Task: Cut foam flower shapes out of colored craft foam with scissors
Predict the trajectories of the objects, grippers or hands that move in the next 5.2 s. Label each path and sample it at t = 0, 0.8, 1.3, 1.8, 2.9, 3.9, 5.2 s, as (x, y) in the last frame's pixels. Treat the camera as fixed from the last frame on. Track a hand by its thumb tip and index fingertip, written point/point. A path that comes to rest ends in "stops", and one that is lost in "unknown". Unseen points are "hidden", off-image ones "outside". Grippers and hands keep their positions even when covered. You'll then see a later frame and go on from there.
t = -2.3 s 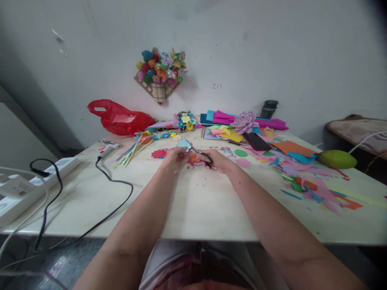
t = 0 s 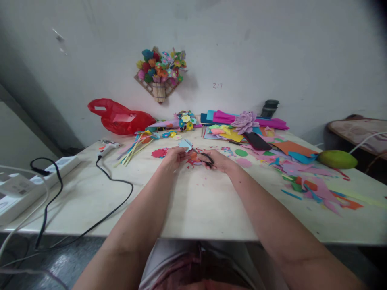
light blue foam flower: (185, 145) (186, 148) (189, 150) (191, 150) (191, 150) (189, 151) (194, 151)
left hand: (187, 149)/(189, 147) (187, 150)/(188, 145) (189, 150)/(191, 147) (192, 149)/(191, 148) (191, 149)/(190, 148) (189, 151)/(188, 149) (195, 151)/(188, 154)
right hand: (197, 156)/(199, 161) (196, 156)/(198, 161) (196, 156)/(199, 160) (197, 156)/(199, 159) (195, 156)/(199, 159) (195, 158)/(199, 160) (203, 158)/(205, 153)

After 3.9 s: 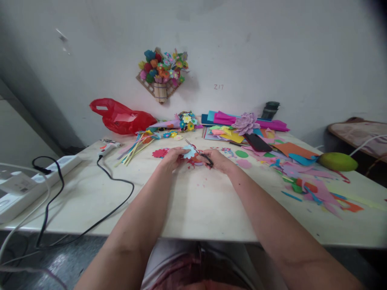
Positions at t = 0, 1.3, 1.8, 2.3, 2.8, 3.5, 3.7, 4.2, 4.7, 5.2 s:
light blue foam flower: (190, 151) (194, 151) (197, 152) (197, 153) (201, 151) (205, 152) hidden hidden hidden hidden
red foam flower: hidden (191, 159) (192, 159) (192, 159) (194, 158) (196, 157) (196, 157) (197, 154) (192, 149) (191, 147)
left hand: (190, 151)/(189, 150) (196, 152)/(189, 154) (199, 152)/(191, 156) (200, 152)/(190, 157) (201, 152)/(193, 157) (200, 149)/(193, 157) (201, 150)/(194, 158) (196, 146)/(194, 156) (194, 148)/(190, 150) (192, 146)/(190, 148)
right hand: (196, 158)/(199, 161) (204, 159)/(206, 154) (203, 161)/(205, 157) (206, 154)/(203, 159) (205, 150)/(205, 154) (204, 150)/(204, 152) (199, 154)/(201, 159) (202, 153)/(202, 156) (201, 159)/(204, 157) (206, 161)/(205, 158)

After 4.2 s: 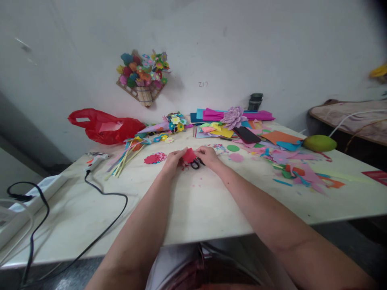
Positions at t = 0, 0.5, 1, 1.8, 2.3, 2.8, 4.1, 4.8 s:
black-handled scissors: (196, 162) (195, 161) (197, 159) (200, 152) (199, 148) (201, 149) (193, 154) (193, 154)
red foam flower: (189, 155) (183, 151) (182, 149) (184, 150) (190, 156) (192, 158) (179, 152) (181, 152)
left hand: (187, 147)/(187, 157) (185, 149)/(182, 152) (183, 148)/(182, 150) (187, 150)/(184, 151) (191, 155)/(190, 158) (195, 158)/(193, 161) (185, 149)/(183, 148) (184, 150)/(184, 147)
right hand: (194, 153)/(195, 156) (195, 159)/(197, 156) (200, 161)/(198, 157) (192, 150)/(194, 153) (195, 151)/(197, 145) (195, 154)/(197, 147) (189, 153)/(193, 160) (188, 154)/(192, 159)

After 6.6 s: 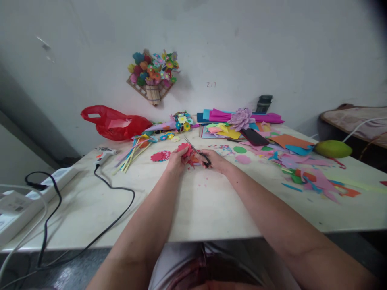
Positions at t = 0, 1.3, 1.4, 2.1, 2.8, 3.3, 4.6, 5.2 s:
black-handled scissors: (199, 153) (199, 153) (200, 153) (199, 153) (199, 153) (198, 153) (203, 148) (204, 144)
left hand: (189, 147)/(188, 147) (191, 149)/(190, 148) (191, 149)/(190, 148) (190, 149)/(189, 148) (190, 150)/(189, 149) (191, 151)/(191, 149) (190, 149)/(189, 150) (195, 151)/(194, 156)
right hand: (194, 155)/(198, 159) (197, 154)/(201, 160) (197, 154)/(201, 160) (198, 158)/(201, 160) (197, 155)/(200, 160) (196, 155)/(198, 160) (198, 151)/(200, 153) (197, 149)/(199, 143)

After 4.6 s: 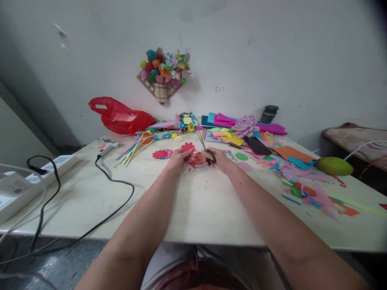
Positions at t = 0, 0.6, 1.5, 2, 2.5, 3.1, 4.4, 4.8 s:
black-handled scissors: (206, 151) (207, 147) (203, 149) (202, 150) (199, 153) (199, 154) (196, 154) (195, 154)
left hand: (193, 150)/(192, 151) (198, 153)/(196, 157) (197, 152)/(193, 151) (193, 148)/(191, 148) (191, 147)/(189, 146) stops
right hand: (201, 153)/(203, 155) (200, 151)/(202, 145) (196, 150)/(199, 147) (195, 154)/(198, 150) (194, 153)/(196, 158) (193, 153)/(195, 158) (189, 153)/(193, 158) (189, 153)/(192, 158)

